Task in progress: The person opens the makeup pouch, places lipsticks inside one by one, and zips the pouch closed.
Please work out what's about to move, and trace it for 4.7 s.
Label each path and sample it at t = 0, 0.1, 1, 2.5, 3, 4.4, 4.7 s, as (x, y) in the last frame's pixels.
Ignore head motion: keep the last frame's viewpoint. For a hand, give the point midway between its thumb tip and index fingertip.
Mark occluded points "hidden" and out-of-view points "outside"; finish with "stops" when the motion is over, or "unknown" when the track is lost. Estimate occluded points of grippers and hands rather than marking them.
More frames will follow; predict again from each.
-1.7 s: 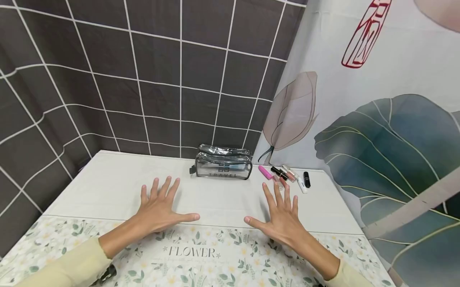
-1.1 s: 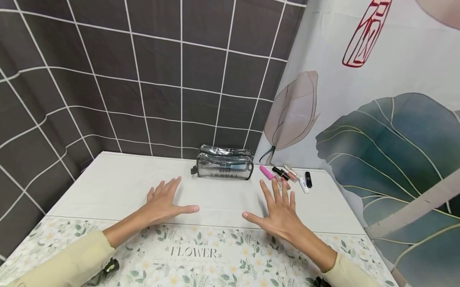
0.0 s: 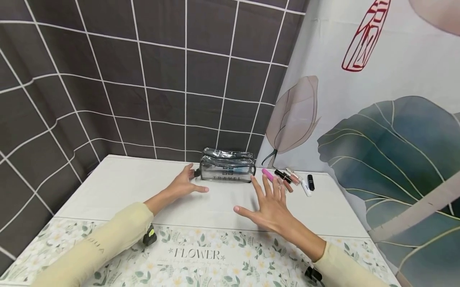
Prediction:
left hand: (202, 175) (202, 174) (209, 168) (207, 170) (206, 168) (209, 160) (210, 158)

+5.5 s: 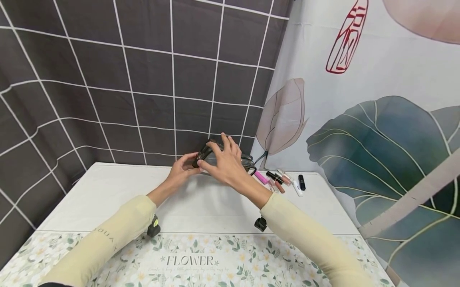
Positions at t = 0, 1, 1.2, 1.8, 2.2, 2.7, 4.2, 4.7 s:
left hand: (202, 162) (201, 163) (202, 162) (204, 163) (204, 163) (202, 164) (200, 179) (199, 178)
right hand: (205, 153) (199, 155) (201, 156) (199, 157) (205, 152) (206, 149) (233, 160) (249, 162)

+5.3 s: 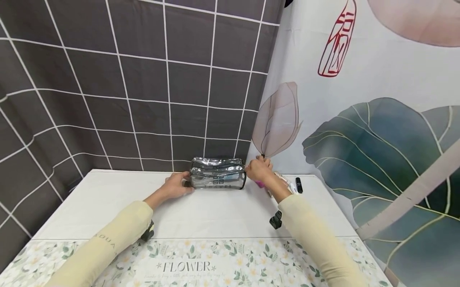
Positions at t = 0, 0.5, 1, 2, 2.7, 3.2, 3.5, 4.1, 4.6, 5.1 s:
bright pink lipstick tube: (259, 184) (259, 184) (259, 184) (259, 184) (259, 184) (256, 178) (256, 178) (255, 173) (253, 169) (253, 161)
left hand: (195, 183) (195, 183) (197, 177) (206, 168) stops
right hand: (252, 173) (250, 177) (253, 178) (253, 180) (260, 182) (263, 183) (262, 185) (261, 181) (261, 175) (261, 167)

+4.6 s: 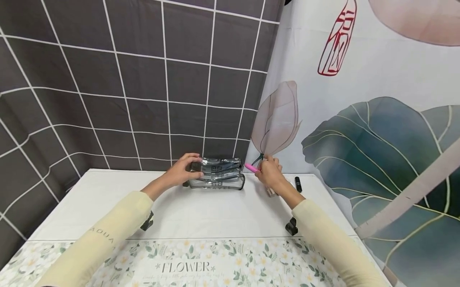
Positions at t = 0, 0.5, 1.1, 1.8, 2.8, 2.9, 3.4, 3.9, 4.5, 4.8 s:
bright pink lipstick tube: (252, 169) (252, 160) (244, 155) (230, 161) (226, 171) (227, 173) (231, 185) stops
right hand: (260, 174) (260, 166) (254, 159) (240, 163) (234, 170) (235, 172) (235, 172) (236, 166) (252, 166) (259, 170)

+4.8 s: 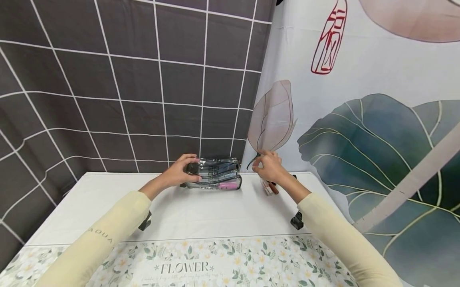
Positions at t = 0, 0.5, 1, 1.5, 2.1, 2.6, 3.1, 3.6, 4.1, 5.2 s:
reddish-brown lip gloss tube: (274, 189) (274, 189) (274, 189) (272, 188) (270, 182) (262, 169) (249, 158) (240, 158) (229, 160) (222, 166)
right hand: (256, 169) (270, 182) (277, 186) (277, 185) (277, 184) (269, 171) (254, 163) (244, 160) (234, 162) (228, 167)

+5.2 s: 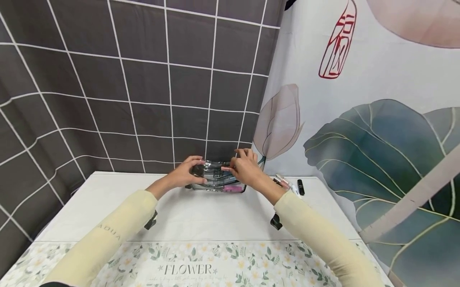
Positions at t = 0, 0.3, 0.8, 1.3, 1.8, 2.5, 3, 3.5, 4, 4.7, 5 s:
clear pale pink lipstick tube: (272, 193) (272, 193) (272, 193) (272, 193) (272, 193) hidden hidden (265, 190) (259, 179) (254, 169) (251, 165)
right hand: (233, 170) (233, 171) (239, 165) (261, 172) (272, 189) (272, 188) (274, 191) (268, 192) (263, 186) (259, 174) (257, 171)

